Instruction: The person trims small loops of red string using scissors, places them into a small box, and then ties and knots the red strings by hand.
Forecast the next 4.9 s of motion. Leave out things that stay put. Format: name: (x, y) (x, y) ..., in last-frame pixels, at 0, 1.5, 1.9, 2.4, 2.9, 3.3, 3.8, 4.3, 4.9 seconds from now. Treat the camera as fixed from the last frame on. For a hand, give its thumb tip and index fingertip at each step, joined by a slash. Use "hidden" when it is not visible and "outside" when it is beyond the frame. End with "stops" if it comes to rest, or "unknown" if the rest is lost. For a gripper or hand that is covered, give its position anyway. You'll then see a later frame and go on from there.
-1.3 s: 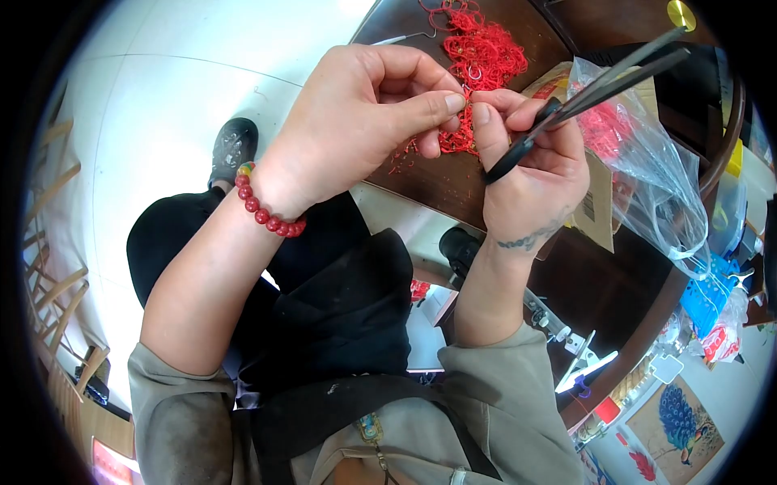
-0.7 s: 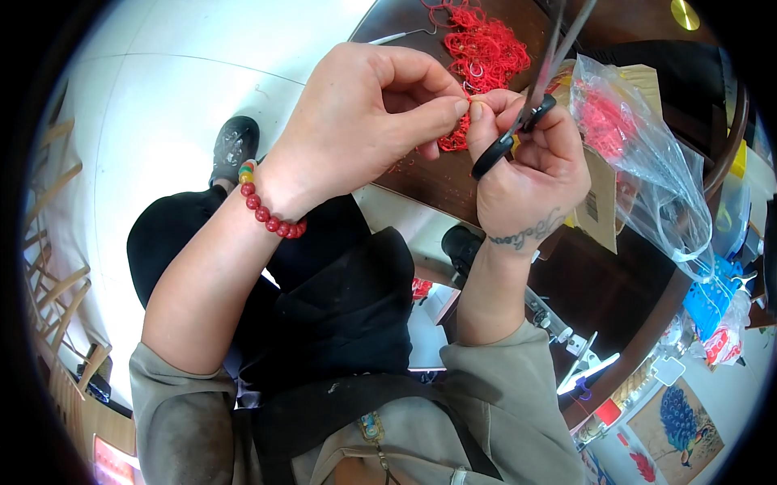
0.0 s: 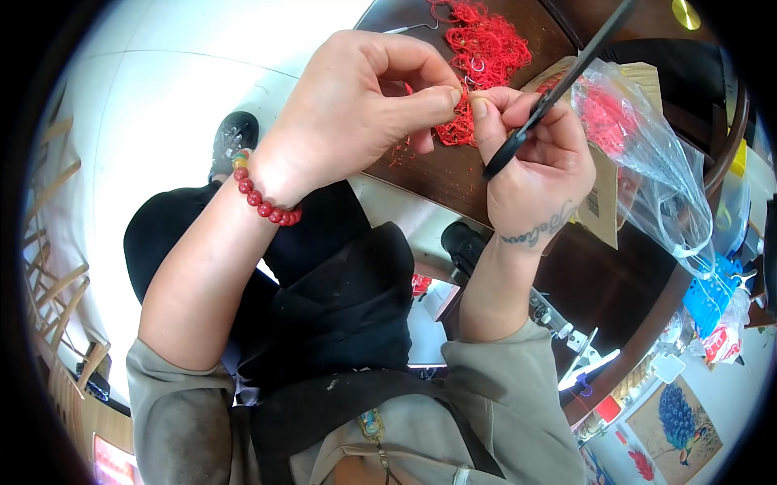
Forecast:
black-handled scissors: (546, 104) (561, 113) (549, 106) (528, 104) (563, 106) (583, 112) (582, 127) (573, 118) (573, 125)
small red string loop: (467, 93) (457, 97) (460, 105) (459, 109) (460, 110) (476, 101) (471, 95) (467, 105) (461, 107)
left hand: (455, 97)/(457, 102) (440, 102)/(434, 99) (438, 106)/(436, 101) (442, 109)/(438, 102) (438, 114)/(439, 116) (452, 113)/(458, 86) (450, 105)/(460, 92) (450, 116)/(450, 105) (448, 111)/(443, 110)
right hand: (471, 108)/(504, 95) (477, 112)/(506, 105) (462, 111)/(494, 100) (462, 114)/(492, 105) (472, 115)/(502, 117) (490, 109)/(519, 117) (488, 111)/(514, 119) (480, 114)/(515, 114) (475, 122)/(512, 115)

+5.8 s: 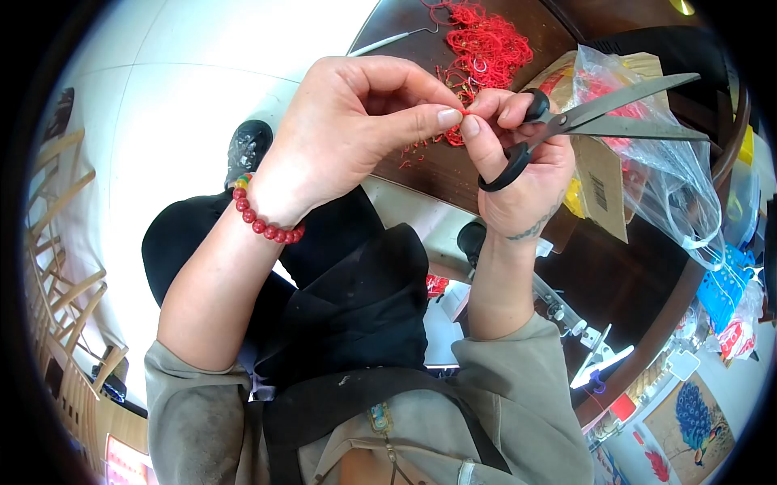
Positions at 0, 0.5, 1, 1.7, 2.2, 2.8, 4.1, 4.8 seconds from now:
black-handled scissors: (562, 122) (565, 106) (573, 121) (556, 106) (468, 122) (476, 122) (500, 128) (481, 127)
small red string loop: (464, 113) (467, 105) (465, 107) (456, 94) (451, 81) (461, 81) (469, 88) (453, 92)
left hand: (439, 120)/(445, 106) (449, 102)/(453, 101) (453, 105)/(457, 111) (450, 100)/(451, 103) (446, 81)/(445, 88) (452, 92)/(463, 90) (451, 101)/(462, 89) (427, 99)/(438, 83)
right hand: (463, 126)/(503, 115) (467, 124)/(502, 113) (473, 131)/(512, 112) (473, 112)/(505, 107) (452, 143)/(480, 138) (452, 139)/(480, 139) (448, 135)/(484, 139) (457, 134)/(485, 144)

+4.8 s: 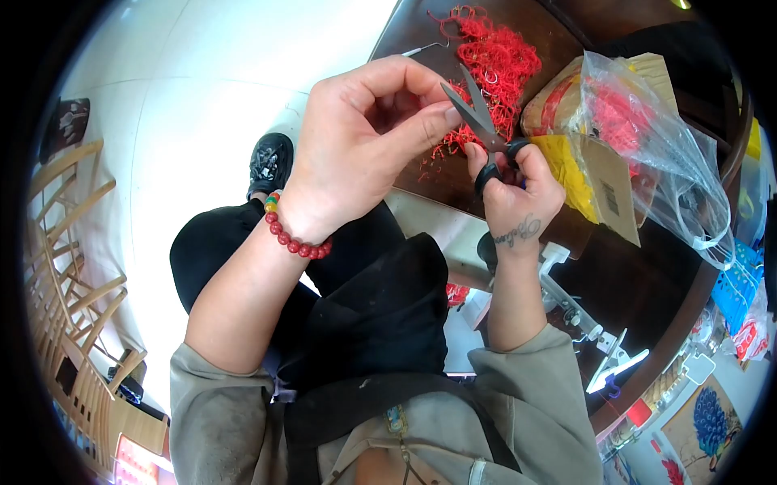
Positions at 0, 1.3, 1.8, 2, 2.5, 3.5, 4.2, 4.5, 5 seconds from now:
black-handled scissors: (493, 139) (498, 143) (502, 143) (504, 143) (551, 149) (574, 135) (555, 135) (556, 140) (575, 136)
small red string loop: (464, 109) (461, 116) (463, 118) (461, 116) (463, 110) (471, 142) (471, 138) (469, 138) (430, 95)
left hand: (440, 117)/(450, 101) (441, 118)/(437, 103) (441, 122)/(438, 107) (439, 123)/(436, 108) (441, 120)/(438, 109) (424, 79)/(466, 125) (450, 133)/(462, 122) (445, 125)/(454, 117) (411, 70)/(437, 72)
right hand: (471, 147)/(498, 156) (484, 153)/(510, 168) (494, 158)/(512, 155) (500, 157)/(516, 157) (489, 158)/(514, 151) (505, 149)/(521, 142) (485, 154)/(503, 150) (486, 159)/(503, 154) (501, 141)/(520, 134)

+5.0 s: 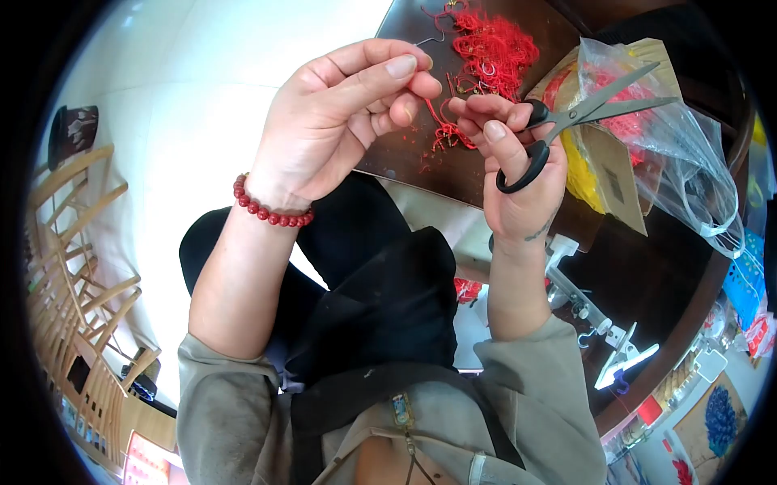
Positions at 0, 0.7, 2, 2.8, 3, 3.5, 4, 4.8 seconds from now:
black-handled scissors: (567, 118) (501, 96) (475, 115) (520, 92) (515, 98) (463, 120) (464, 121) (519, 123)
small red string loop: (413, 85) (417, 92) (436, 102) (440, 105) (437, 103) (428, 101) (423, 99) (421, 112)
left hand: (392, 62)/(419, 62) (386, 54)/(423, 58) (422, 105)/(432, 64) (427, 106)/(426, 107) (431, 104)/(434, 102) (422, 101)/(435, 101) (422, 98)/(435, 92) (387, 61)/(400, 70)
right hand: (491, 127)/(511, 119) (424, 118)/(453, 113) (456, 124)/(466, 101) (458, 101)/(474, 98) (450, 111)/(479, 108) (444, 147)/(485, 144) (448, 149)/(487, 150) (440, 139)/(467, 128)

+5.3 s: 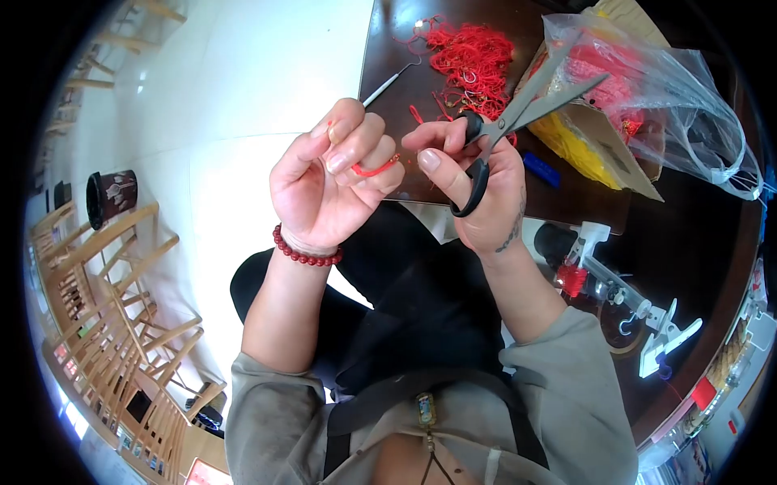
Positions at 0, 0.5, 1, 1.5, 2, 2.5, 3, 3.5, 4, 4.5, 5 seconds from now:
black-handled scissors: (500, 126) (458, 121) (500, 110) (452, 142) (450, 156) (458, 162) (483, 141) (550, 169) (570, 207) (527, 268) (508, 316)
small red string loop: (370, 169) (396, 161) (430, 146) (407, 135) (414, 149) (418, 158) (423, 159) hidden hidden hidden hidden
left hand: (319, 126)/(325, 145) (353, 124)/(371, 137) (422, 155)/(415, 132) (398, 140)/(406, 132) (402, 160)/(412, 148) (407, 165)/(421, 156) (411, 161)/(419, 157) (413, 178)/(412, 117) (383, 160)/(383, 107) (490, 307)/(495, 264) (517, 319)/(496, 330)
right hand: (425, 159)/(449, 150) (412, 156)/(429, 143) (437, 142)/(461, 132) (421, 187)/(455, 157) (439, 195)/(475, 167) (447, 206)/(485, 178) (447, 194)/(480, 171) (521, 185)/(541, 180) (568, 231)/(580, 215) (511, 289)/(522, 269) (505, 332)/(533, 323)

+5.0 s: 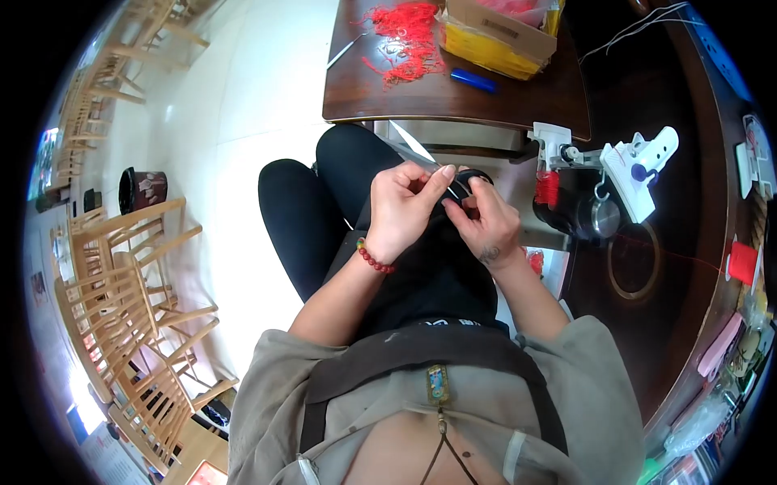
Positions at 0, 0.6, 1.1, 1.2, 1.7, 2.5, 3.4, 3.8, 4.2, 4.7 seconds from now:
black-handled scissors: (439, 172) (462, 193) (397, 171) (385, 175) (349, 205) (346, 182) (330, 197) (318, 206) (309, 198) (306, 201)
small bundle of red string loops: hidden (537, 267) (537, 267) (537, 267) (537, 263) (550, 289) (520, 281) stops
white cardboard box: (540, 276) (540, 276) (540, 276) (540, 276) (540, 276) (540, 276) (540, 276) (540, 276) (536, 282) (508, 259)
left hand: (447, 170)/(434, 193) (462, 189)/(452, 205) (396, 161)/(395, 179) (380, 167)/(382, 182) (345, 197)/(349, 210) (345, 175)/(349, 190) (329, 191)/(332, 208) (316, 199)/(320, 209) (308, 194)/(311, 195) (304, 197)/(309, 197)
right hand: (449, 201)/(470, 178) (474, 229)/(490, 213) (511, 276)/(522, 272) (515, 277)/(528, 272) (515, 266)/(522, 253) (557, 288)/(555, 289) (539, 273)/(537, 272) (545, 270)/(542, 267) (496, 239)/(500, 240) (520, 251)/(515, 251)

